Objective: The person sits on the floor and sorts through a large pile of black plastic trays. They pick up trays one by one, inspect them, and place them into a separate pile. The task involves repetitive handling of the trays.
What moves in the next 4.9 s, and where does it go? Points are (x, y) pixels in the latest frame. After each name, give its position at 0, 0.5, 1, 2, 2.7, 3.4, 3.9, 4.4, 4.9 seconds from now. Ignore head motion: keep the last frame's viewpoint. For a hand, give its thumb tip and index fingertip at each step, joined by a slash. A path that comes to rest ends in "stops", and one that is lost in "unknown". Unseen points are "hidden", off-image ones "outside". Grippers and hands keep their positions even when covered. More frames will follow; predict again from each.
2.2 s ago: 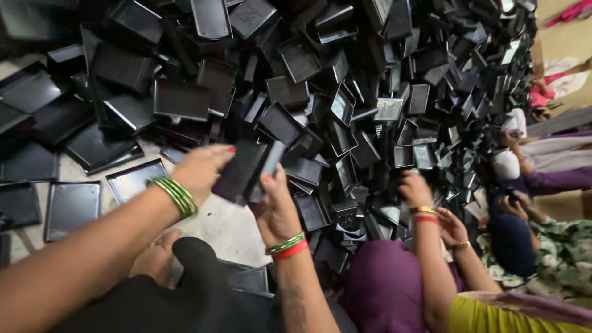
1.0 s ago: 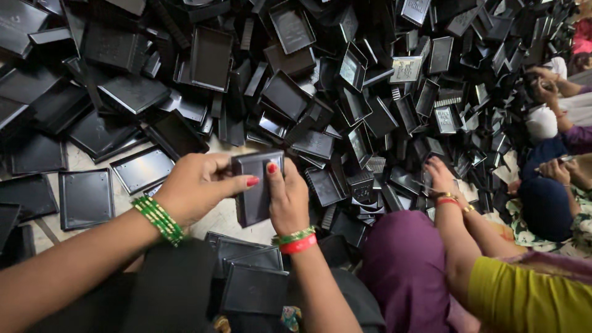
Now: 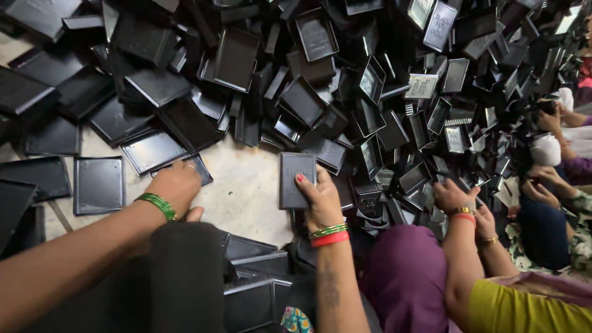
black plastic tray: (188, 171) (247, 157) (251, 155) (251, 184) (260, 180) (263, 209) (262, 224) (249, 239) hidden
black ribbed plastic lid: (297, 180) (298, 178) (258, 195) (273, 177) (278, 173) hidden hidden hidden hidden
black plastic tray: hidden hidden hidden (201, 135) (201, 135) (201, 135) (201, 135) (202, 133) (232, 157)
black ribbed plastic lid: hidden hidden hidden hidden hidden hidden hidden (241, 120) (272, 166)
left hand: (193, 196)/(195, 180) (236, 159)/(238, 160) (227, 150)/(228, 144) (258, 164)/(266, 154) (268, 161)/(271, 146) (256, 208)/(248, 200) (147, 118)/(156, 109) (182, 136)/(185, 127) (235, 172)/(222, 145)
right hand: (297, 169)/(300, 153) (311, 170)/(297, 159) (267, 186)/(260, 164) (276, 171)/(287, 139) (287, 167)/(298, 135) (271, 205)/(272, 185) (242, 195)/(250, 190) (219, 118)/(240, 83) (269, 156)/(277, 139)

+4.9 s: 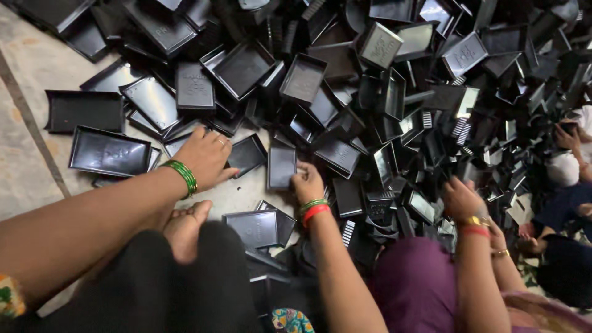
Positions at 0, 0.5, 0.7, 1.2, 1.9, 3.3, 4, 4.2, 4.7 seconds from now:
black plastic tray: (243, 155) (241, 163) (255, 162) (272, 165) (272, 177) (233, 185) stops
black ribbed plastic lid: (282, 166) (280, 165) (278, 156) (294, 157) (282, 173) hidden hidden hidden hidden
black plastic tray: (180, 146) (180, 146) (180, 146) (180, 146) (180, 146) (225, 143) (268, 183) (266, 183) (257, 181)
black ribbed plastic lid: hidden hidden hidden hidden hidden (333, 160) (285, 169) (285, 169) (274, 159)
left hand: (245, 170)/(233, 142) (238, 154)/(234, 148) (247, 157)/(243, 147) (284, 187)/(283, 139) (273, 169)/(280, 161) (225, 167)/(211, 107) (265, 179)/(273, 140) (266, 179)/(276, 141) (267, 139)/(270, 140)
right hand: (280, 157)/(290, 140) (255, 165)/(285, 130) (257, 171)/(281, 124) (293, 166)/(286, 142) (283, 170)/(286, 142) (305, 167)/(334, 141) (272, 189)/(294, 138) (277, 190)/(290, 138) (276, 172)/(261, 149)

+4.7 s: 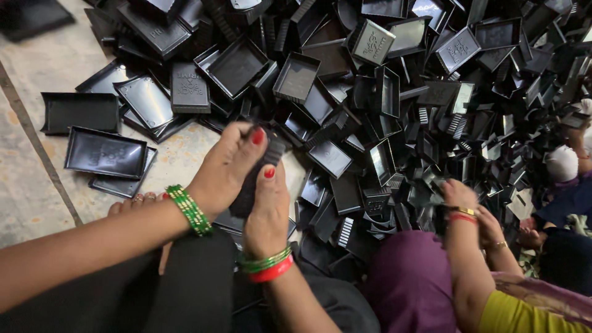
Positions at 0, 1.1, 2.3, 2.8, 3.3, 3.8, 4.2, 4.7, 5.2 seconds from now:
black ribbed plastic lid: hidden hidden hidden (264, 156) (254, 169) (260, 164) (267, 144) hidden hidden
black plastic tray: hidden (324, 156) (285, 186) (249, 185) (311, 146) (299, 156) (275, 148) (268, 189) (281, 170)
black plastic tray: hidden hidden hidden (118, 135) (118, 135) (118, 135) (118, 135) (118, 135) (105, 137)
black embossed plastic lid: (190, 88) (185, 82) (164, 92) stops
large black plastic tray: (105, 153) (103, 153) (50, 112) (55, 116) stops
left hand: (261, 135)/(266, 137) (147, 119)/(148, 106) (153, 135)/(127, 80) (268, 137)/(272, 170) (271, 148)/(282, 144) (270, 149)/(282, 134) (264, 142)/(276, 133) (253, 179)/(242, 179) (171, 147)/(146, 102)
right hand: (271, 167)/(256, 145) (318, 169)/(342, 143) (272, 202)/(295, 161) (247, 220)/(250, 166) (282, 162)/(292, 143) (309, 160)/(301, 134) (276, 160)/(297, 126) (280, 166)/(275, 174) (320, 190)/(338, 183)

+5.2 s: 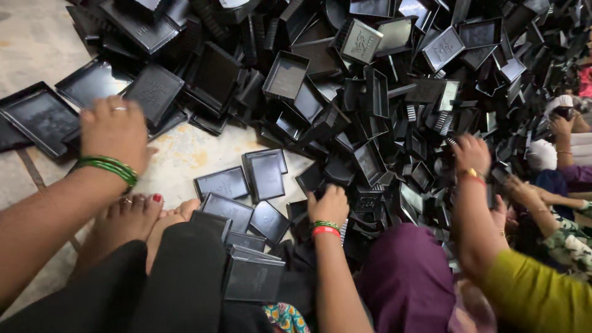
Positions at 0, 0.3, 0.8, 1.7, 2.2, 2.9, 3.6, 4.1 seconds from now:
black plastic tray: (92, 139) (126, 110) (257, 188) (238, 175) (228, 177) (224, 146) stops
black ribbed plastic lid: hidden (336, 181) (282, 172) (247, 181) hidden hidden hidden hidden
black embossed plastic lid: (154, 93) (154, 93) (154, 93) (154, 93) (159, 89) (189, 129) (252, 167) (261, 173)
black plastic tray: hidden hidden hidden (339, 175) (339, 175) (338, 176) (267, 174) (275, 169)
left hand: (160, 148)/(133, 102) (160, 127)/(120, 78) (260, 163)/(272, 155) (246, 158)/(217, 162) (188, 119)/(151, 74) (192, 138)/(193, 133) (256, 173)/(255, 153) (259, 186)/(266, 158)
right hand: (311, 188)/(328, 180) (336, 181)/(338, 175) (291, 160)/(277, 153) (249, 183)/(246, 174) (237, 184)/(248, 176) (320, 176)/(353, 169) (271, 174)/(270, 150) (268, 177)/(280, 145)

